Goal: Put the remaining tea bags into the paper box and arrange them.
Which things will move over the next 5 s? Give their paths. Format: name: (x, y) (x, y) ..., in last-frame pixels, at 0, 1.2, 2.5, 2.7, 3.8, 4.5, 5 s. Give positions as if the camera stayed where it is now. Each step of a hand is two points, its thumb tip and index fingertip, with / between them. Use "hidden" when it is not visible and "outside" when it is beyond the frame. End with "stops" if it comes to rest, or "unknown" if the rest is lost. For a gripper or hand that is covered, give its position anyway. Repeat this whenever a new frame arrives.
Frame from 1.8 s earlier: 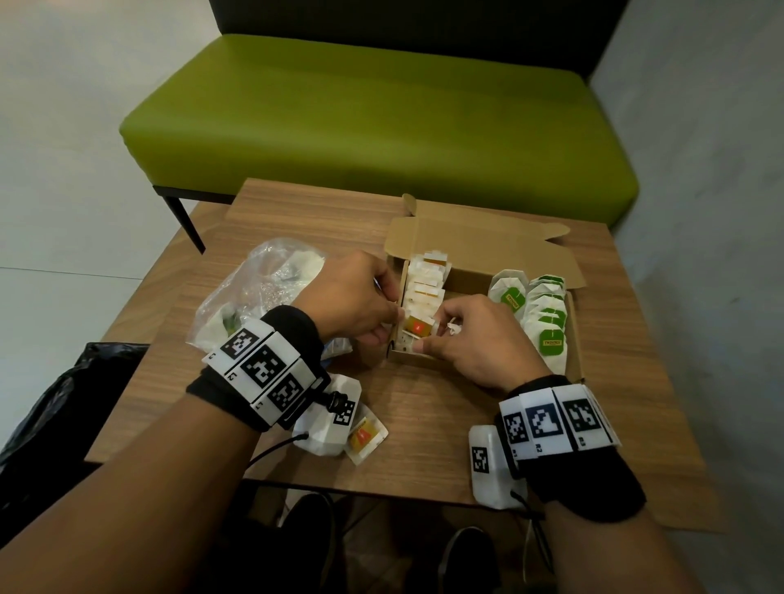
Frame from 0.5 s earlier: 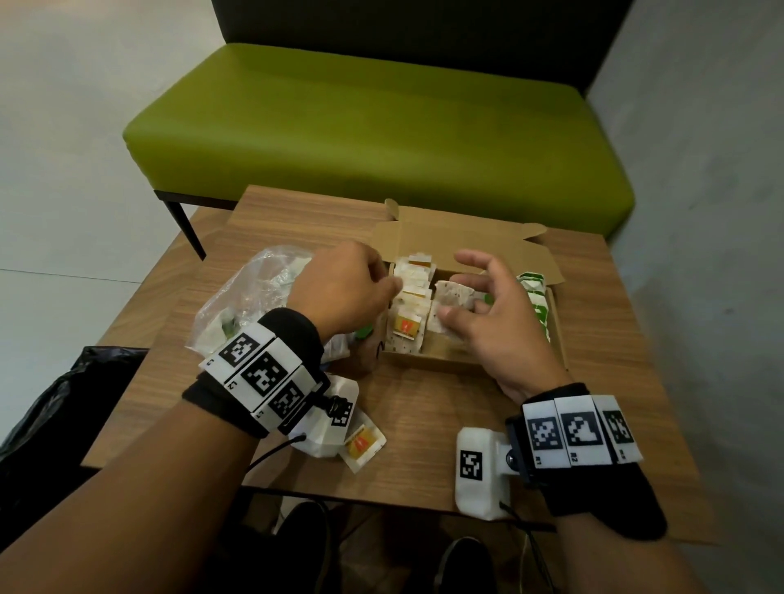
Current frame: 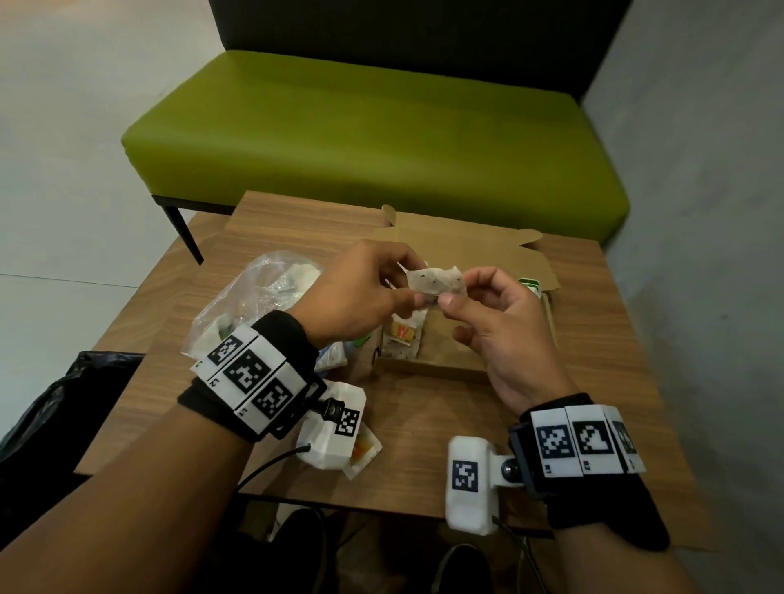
tea bag with orange tag: (435, 280) (421, 295) (400, 341) (401, 342) (400, 335) stops
tea bag with orange tag: (364, 451) (364, 451) (364, 451) (364, 451) (352, 403) (457, 297) (445, 297)
left hand: (429, 297)/(428, 282) (423, 278)/(427, 272) (400, 328)/(400, 318) (402, 328)/(400, 325) (406, 310)/(394, 321) (403, 267)/(400, 269) (392, 298)/(389, 285)
right hand: (441, 292)/(453, 282) (423, 313)/(436, 287) (402, 346)/(415, 352) (406, 343)/(415, 352) (358, 410)/(369, 404) (462, 286)/(454, 281) (454, 284)/(454, 284)

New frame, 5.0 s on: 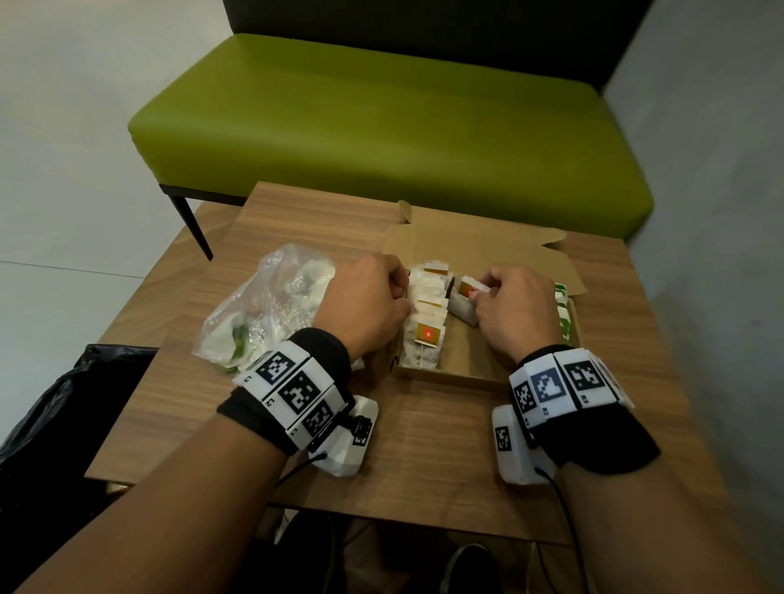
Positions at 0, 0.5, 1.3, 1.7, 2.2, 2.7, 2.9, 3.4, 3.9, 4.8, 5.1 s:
clear plastic zip bag: (267, 306) (267, 306) (261, 283) (321, 293) (307, 307) (302, 305) (300, 306) (307, 303) (277, 284) stops
bunch of tea bags: hidden hidden hidden hidden hidden hidden hidden (381, 275) (483, 292) (578, 290) (565, 294)
left hand: (412, 299)/(410, 284) (416, 299)/(408, 286) (352, 347)/(344, 287) (328, 270)/(335, 264) (275, 262)/(265, 240) (270, 317)/(282, 311) (268, 308)/(282, 304) (270, 293)/(273, 289) (469, 244)/(463, 232) (434, 257)/(439, 241) (454, 356)/(454, 305)
right hand: (476, 285)/(476, 284) (476, 283)/(479, 268) (396, 314)/(396, 318) (334, 324)/(350, 310) (343, 347)/(350, 348) (313, 347)/(314, 330) (314, 341)/(313, 325) (374, 273)/(369, 260) (471, 291)/(468, 268) (543, 277)/(551, 273) (531, 282)/(539, 278)

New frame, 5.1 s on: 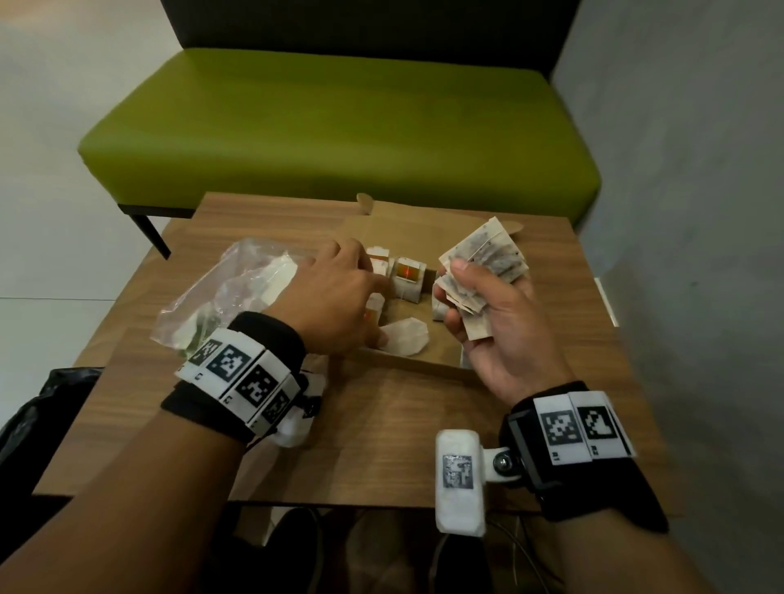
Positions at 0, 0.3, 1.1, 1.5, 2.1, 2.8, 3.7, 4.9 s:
bunch of tea bags: (481, 269) (482, 273) (513, 294) (515, 302) (456, 311) (463, 323) (438, 342) (435, 321)
tea bag with green tag: (403, 337) (403, 337) (356, 223) (366, 196) (427, 236) (445, 275) (439, 250) (405, 256)
left hand: (396, 341)/(397, 292) (380, 307)/(393, 273) (360, 213)/(357, 221) (364, 188)/(368, 200) (417, 243)/(422, 250) (436, 265)/(424, 294) (428, 258)/(423, 260) (393, 259)/(401, 235)
right hand: (451, 261)/(456, 256) (450, 268)/(452, 261) (533, 246)/(500, 254) (503, 277)/(500, 242) (417, 284)/(411, 274) (441, 270)/(428, 277) (412, 316)/(414, 337) (401, 312)/(396, 317)

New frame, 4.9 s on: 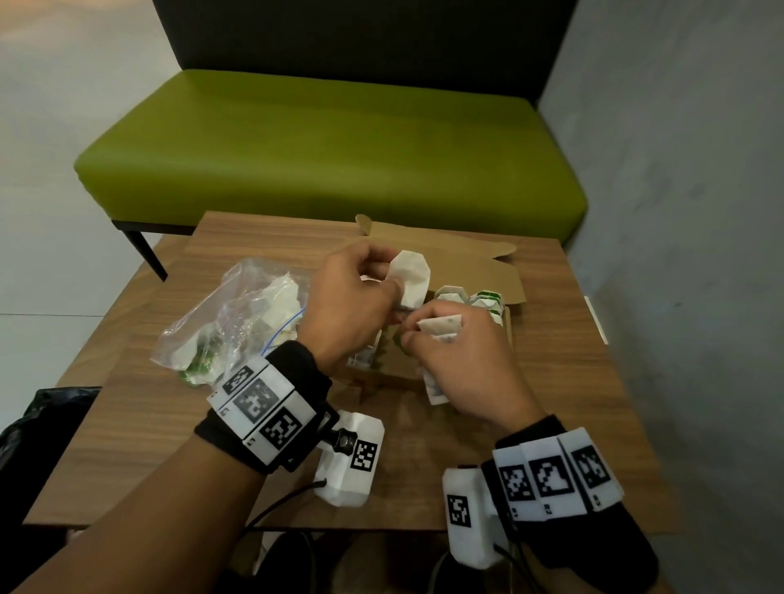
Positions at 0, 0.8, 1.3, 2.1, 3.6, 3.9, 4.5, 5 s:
bunch of tea bags: (437, 343) (476, 338) (474, 327) (482, 333) (477, 344) (517, 339) (534, 332) (543, 336)
tea bag with green tag: (408, 279) (428, 300) (429, 308) (416, 294) (439, 301) (446, 325) (460, 329) (464, 322)
left hand: (396, 282)/(403, 259) (418, 300)/(428, 287) (418, 297)/(433, 295) (414, 281)/(426, 293) (440, 287)/(423, 286) (447, 316)/(439, 306) (452, 321)/(449, 313) (461, 306)/(444, 293)
right hand: (404, 334)/(400, 339) (447, 286)/(433, 272) (440, 286)/(448, 274) (450, 291)/(452, 280) (442, 303)/(441, 301) (486, 332)/(498, 315) (514, 333)/(514, 314) (517, 294)/(520, 299)

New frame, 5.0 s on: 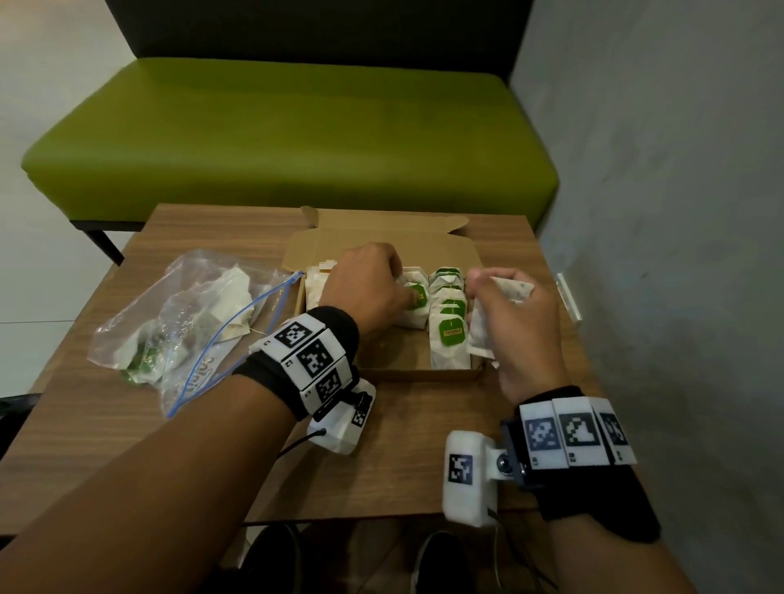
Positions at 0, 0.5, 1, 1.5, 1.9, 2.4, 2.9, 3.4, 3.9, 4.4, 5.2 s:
bunch of tea bags: (496, 312) (437, 308) (449, 322) (434, 324) (450, 323) (432, 327) (422, 321) (423, 327) (413, 354) (437, 330) (462, 319)
tea bag with green tag: (413, 303) (401, 300) (383, 296) stops
tea bag with orange tag: hidden hidden (359, 252) (355, 277) (331, 264) (350, 303) (355, 289) (336, 294) stops
tea bag with orange tag: hidden hidden hidden hidden hidden hidden hidden hidden (393, 305) (390, 274) (367, 255)
left hand: (418, 288)/(400, 275) (431, 322)/(407, 294) (387, 266)/(385, 256) (377, 244)/(388, 252) (368, 246)/(369, 249) (362, 276)/(368, 279) (360, 264)/(367, 268) (367, 247)/(361, 254) (386, 276)/(380, 282) (379, 270)/(378, 255) (349, 272)/(359, 253)
right hand: (469, 271)/(472, 276) (448, 272)/(427, 263) (438, 282)/(444, 273) (397, 281)/(403, 271) (421, 278)/(423, 273) (400, 297)/(403, 295) (391, 305)/(393, 308) (416, 263)/(399, 284) (418, 252)/(371, 284) (409, 267)/(393, 271) (443, 267)/(445, 256)

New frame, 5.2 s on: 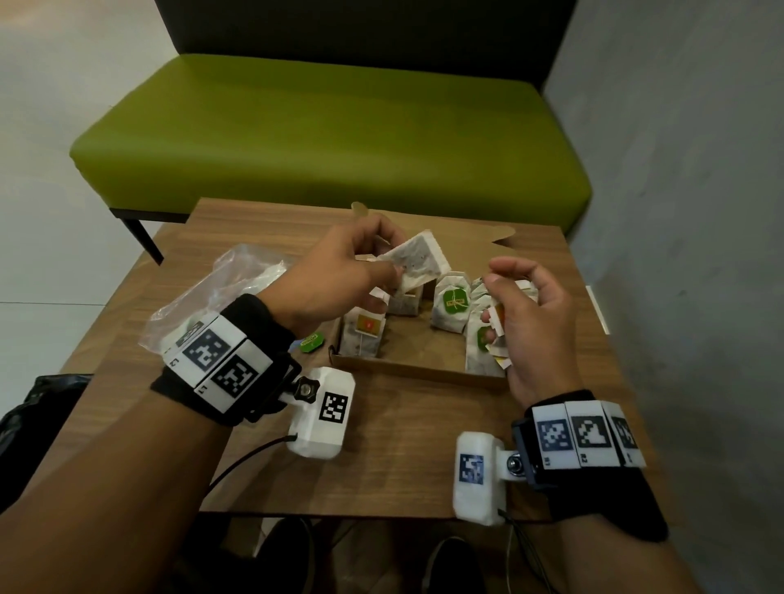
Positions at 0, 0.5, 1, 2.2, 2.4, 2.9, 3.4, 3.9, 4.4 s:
bunch of tea bags: (503, 328) (466, 344) (460, 322) (456, 320) (456, 321) (449, 329) (437, 317) (427, 327) (457, 325)
tea bag with orange tag: (415, 260) (421, 251) (423, 271) (422, 257) (408, 254) (389, 238) (412, 241) (389, 258) (413, 281)
left hand: (396, 276)/(408, 258) (411, 270)/(440, 262) (419, 247)/(427, 252) (434, 268)/(432, 225) (414, 245)/(415, 252) (395, 227)/(393, 234) (419, 229)/(417, 238) (397, 241)/(395, 248) (409, 264)/(418, 267)
right hand: (487, 275)/(491, 265) (428, 296)/(427, 298) (431, 288)/(435, 298) (424, 285)/(424, 280) (428, 286)/(429, 286) (408, 305)/(409, 304) (395, 305)/(394, 294) (384, 321)/(387, 312) (417, 297)/(423, 287)

